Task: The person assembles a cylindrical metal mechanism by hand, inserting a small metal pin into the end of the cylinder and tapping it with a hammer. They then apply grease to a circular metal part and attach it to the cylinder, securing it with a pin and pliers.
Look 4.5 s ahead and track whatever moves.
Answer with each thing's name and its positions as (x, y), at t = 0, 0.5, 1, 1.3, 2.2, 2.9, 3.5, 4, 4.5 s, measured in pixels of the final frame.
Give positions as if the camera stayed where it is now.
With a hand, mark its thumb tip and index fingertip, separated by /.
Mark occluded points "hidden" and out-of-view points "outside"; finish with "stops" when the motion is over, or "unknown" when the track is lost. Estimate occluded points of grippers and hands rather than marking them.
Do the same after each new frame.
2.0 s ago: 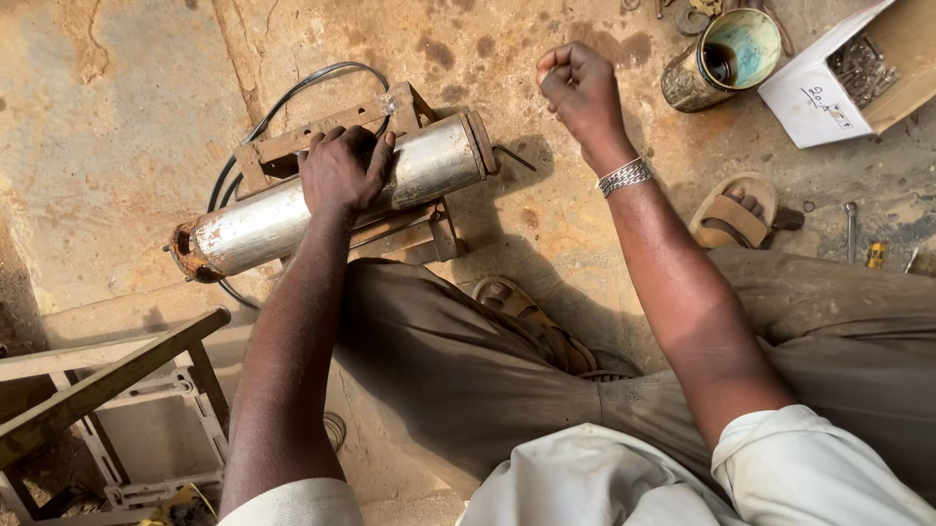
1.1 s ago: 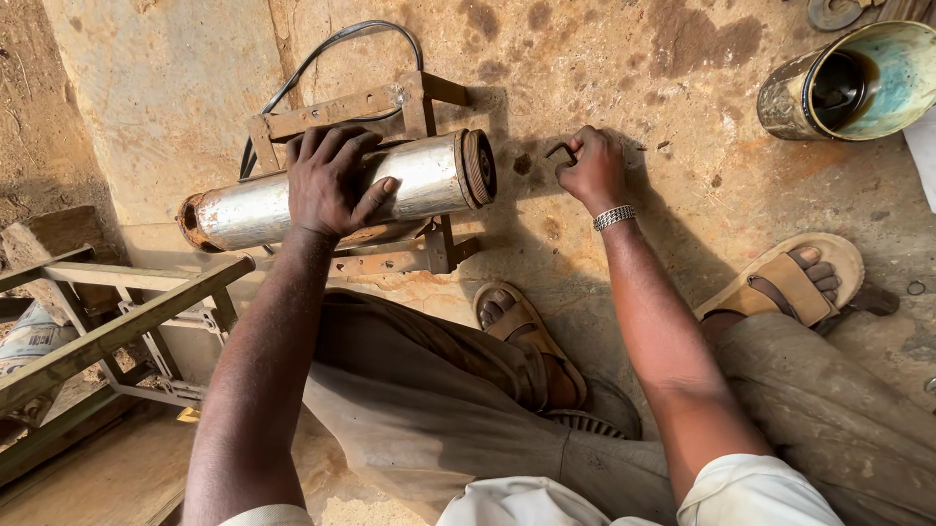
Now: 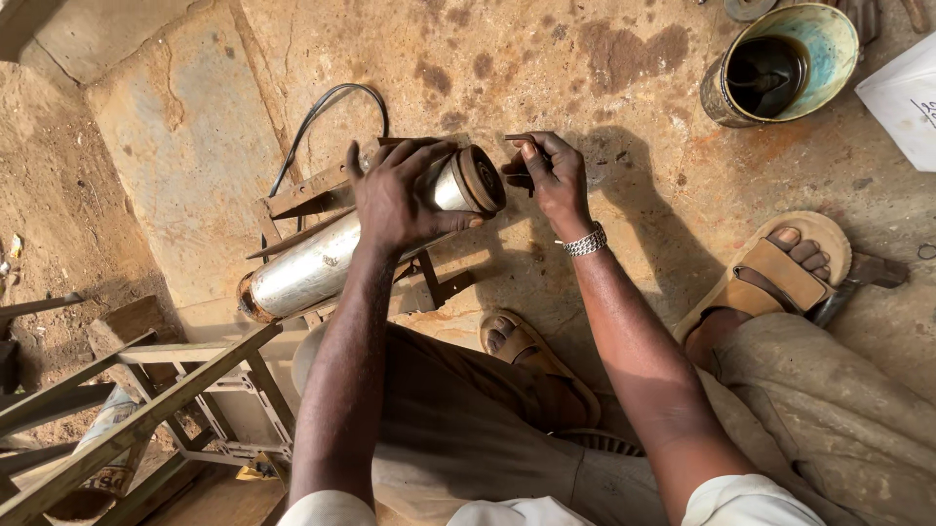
dark L-shaped hex key: (524, 139) (488, 167) (515, 189) (511, 189) (549, 200) (538, 168) (528, 137) (547, 179) (550, 201)
left hand: (480, 227)/(449, 145) (467, 235)/(420, 168) (476, 243)/(428, 166) (476, 242)/(427, 167) (486, 233)/(463, 152) (489, 231)/(460, 151) (480, 209)/(470, 136) (489, 253)/(470, 163) (481, 247)/(467, 177)
right hand: (523, 140)/(517, 138) (492, 170)/(489, 163) (534, 192)/(511, 182) (522, 182)/(507, 183) (539, 210)/(554, 170) (497, 101)/(491, 78) (510, 153)/(519, 113) (549, 182)/(544, 150) (518, 168)/(536, 170)

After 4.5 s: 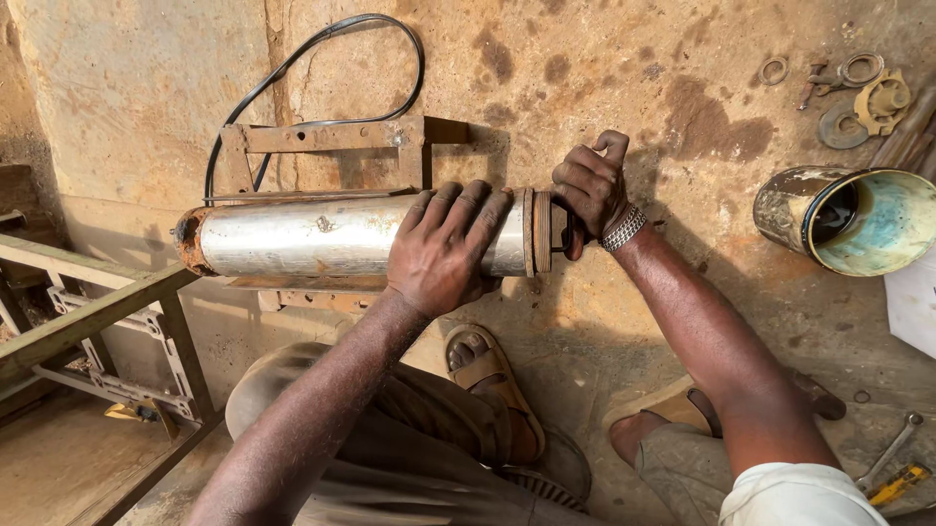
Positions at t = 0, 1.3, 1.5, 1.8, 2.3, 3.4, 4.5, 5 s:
rusty steel cylindrical pump motor: (366, 237) (354, 220) (356, 223) (358, 223) (361, 226) (353, 205) (355, 219) (354, 225)
dark L-shaped hex key: (566, 234) (565, 190) (529, 200) (521, 208) (523, 218) (560, 231) (559, 179) (559, 208)
left hand: (482, 260)/(502, 188) (476, 253)/(472, 153) (471, 260)/(473, 158) (465, 269)/(467, 158) (470, 266)/(474, 156) (469, 207)/(510, 136) (493, 249)/(504, 151) (496, 264)/(497, 154)
right hand: (545, 187)/(561, 193) (564, 194)/(559, 194) (537, 196)/(535, 188) (522, 210)/(522, 203) (524, 218)/(529, 215) (546, 262)/(550, 249) (571, 196)/(549, 148) (535, 211)/(543, 187)

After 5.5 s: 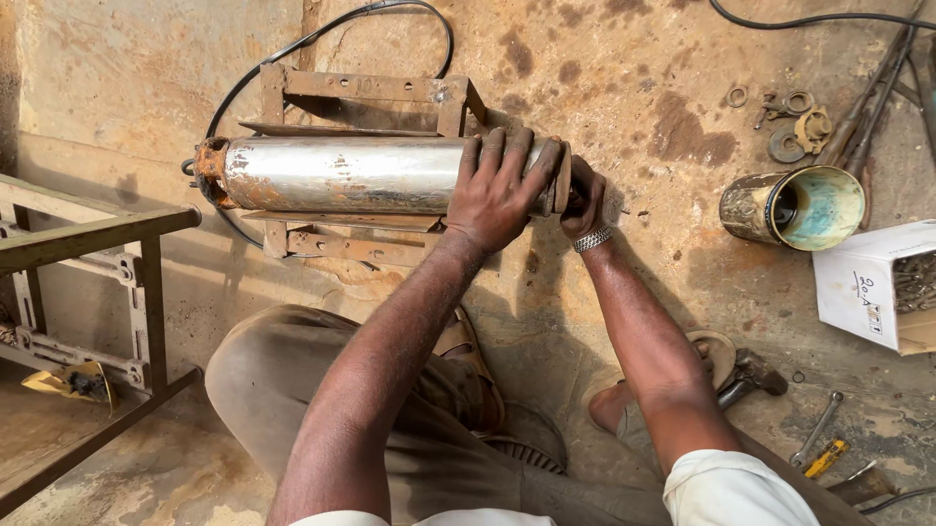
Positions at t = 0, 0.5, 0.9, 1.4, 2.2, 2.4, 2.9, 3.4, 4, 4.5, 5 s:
rusty steel cylindrical pump motor: (380, 175) (381, 179) (378, 173) (385, 179) (394, 181) (390, 184) (393, 182) (408, 183) (386, 183) stops
dark L-shaped hex key: (572, 198) (580, 204) (576, 193) (541, 198) (542, 200) (543, 203) (556, 176) (544, 175) (541, 205) (537, 201) (535, 210)
left hand: (529, 178)/(553, 136) (528, 179)/(558, 142) (529, 216)/(540, 139) (504, 210)/(517, 144) (519, 204)/(523, 145) (508, 213)/(517, 150) (509, 209)/(517, 150) (525, 201)/(521, 148) (506, 207)/(519, 147) (515, 210)/(520, 140) (512, 214)/(516, 145)
right hand: (559, 187)/(548, 161) (576, 216)/(577, 245) (571, 191)/(565, 192) (544, 199)/(539, 195) (546, 202)/(546, 194) (546, 207)/(545, 198) (549, 213)/(543, 204) (546, 209)/(533, 206) (556, 209)/(540, 203) (551, 197)/(549, 202) (547, 208)/(546, 205)

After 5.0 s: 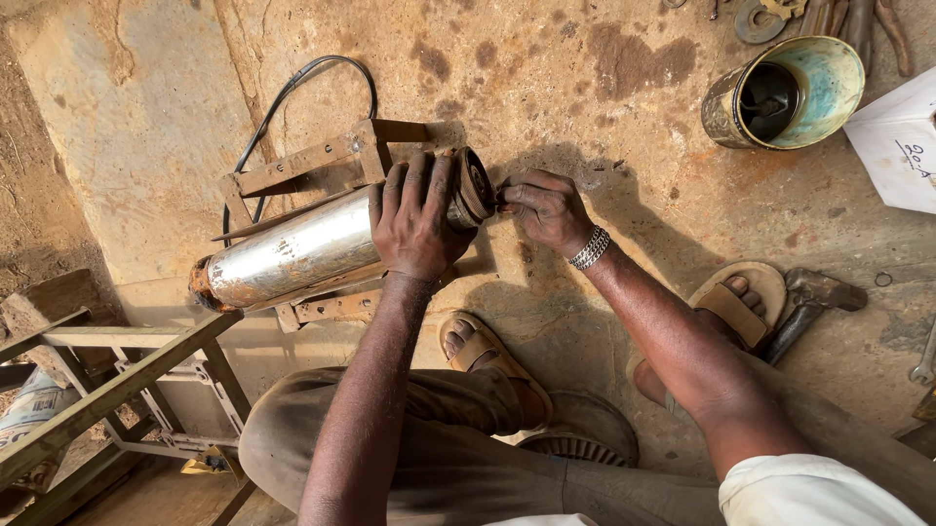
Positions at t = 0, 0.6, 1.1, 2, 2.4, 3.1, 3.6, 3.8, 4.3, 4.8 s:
dark L-shaped hex key: (502, 202) (507, 186) (524, 186) (523, 166) (491, 181) (491, 164) (513, 169) (499, 164) (499, 174) (499, 185)
left hand: (477, 217)/(444, 155) (474, 216)/(451, 146) (473, 198)/(463, 132) (461, 236)/(441, 149) (460, 238)/(442, 155) (464, 241)/(445, 151) (484, 230)/(453, 138) (483, 235)/(455, 145) (489, 237)/(469, 152) (483, 236)/(464, 150)
right hand: (515, 195)/(508, 194) (500, 185)/(493, 176) (527, 180)/(535, 213) (524, 168)/(523, 169) (492, 175)/(489, 168) (492, 163)/(491, 161) (515, 178)/(528, 150) (502, 189)/(507, 156) (456, 114)/(467, 156) (544, 201)/(543, 118)

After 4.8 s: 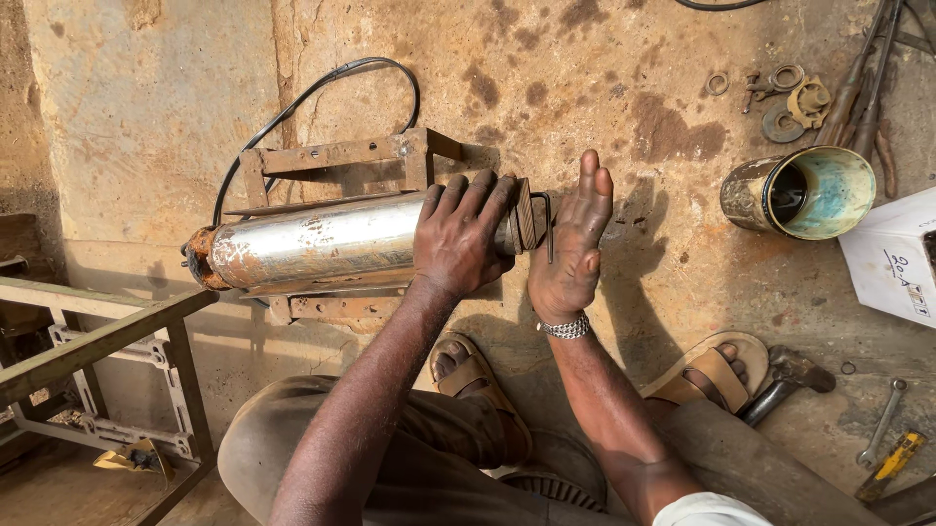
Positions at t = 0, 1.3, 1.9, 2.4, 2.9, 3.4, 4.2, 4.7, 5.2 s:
rusty steel cylindrical pump motor: (361, 238) (362, 243) (368, 245) (398, 230) (408, 221) (402, 225) (398, 231) (405, 231) (392, 236)
dark L-shaped hex key: (548, 221) (541, 201) (535, 181) (529, 192) (526, 246) (529, 241) (524, 237) (519, 239) (534, 201)
left hand: (502, 264)/(506, 178) (503, 276)/(504, 193) (496, 284)/(495, 201) (514, 282)/(486, 226) (514, 275)/(486, 225) (517, 274)/(487, 222) (513, 278)/(484, 216) (514, 277)/(479, 213) (506, 277)/(487, 212)
right hand: (595, 245)/(601, 167) (544, 213)/(528, 174) (557, 213)/(539, 211) (545, 227)/(556, 223) (534, 229)/(523, 219) (524, 238)/(527, 214) (534, 247)/(529, 238) (522, 245)/(518, 233) (537, 235)/(531, 229)

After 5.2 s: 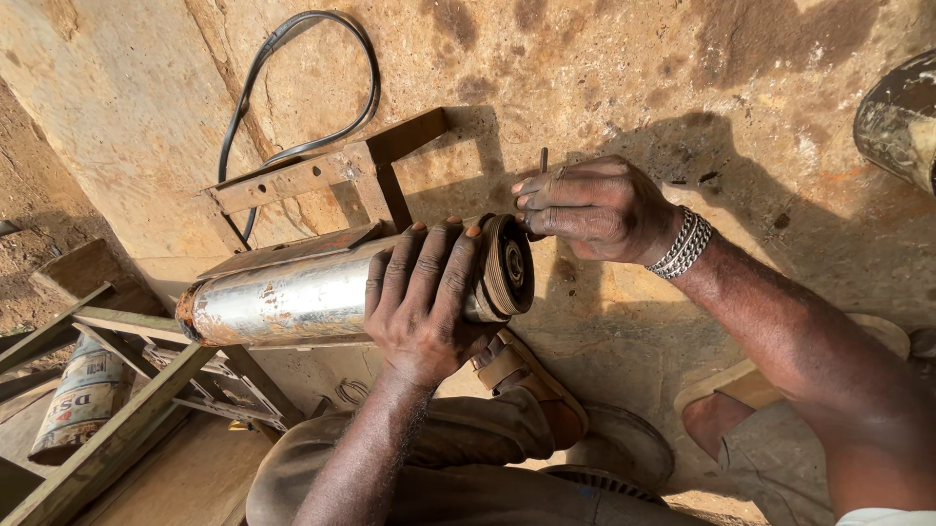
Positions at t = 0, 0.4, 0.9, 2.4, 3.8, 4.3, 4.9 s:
rusty steel cylindrical pump motor: (354, 291) (347, 277) (353, 242) (341, 255) (344, 270) (346, 273) (343, 264)
dark L-shaped hex key: (543, 175) (547, 181) hidden (546, 148) (578, 158) (537, 181) (552, 150)
left hand: (511, 297)/(467, 230) (511, 288)/(490, 207) (517, 215)/(517, 148) (510, 238)/(473, 147) (504, 247)/(463, 163) (504, 230)/(462, 173) (486, 258)/(453, 169)
right hand: (553, 218)/(541, 218) (541, 188)/(555, 164) (534, 149)/(541, 144) (546, 141)/(538, 130) (601, 142)/(581, 145) (551, 179)/(547, 171) (560, 149)/(546, 141)

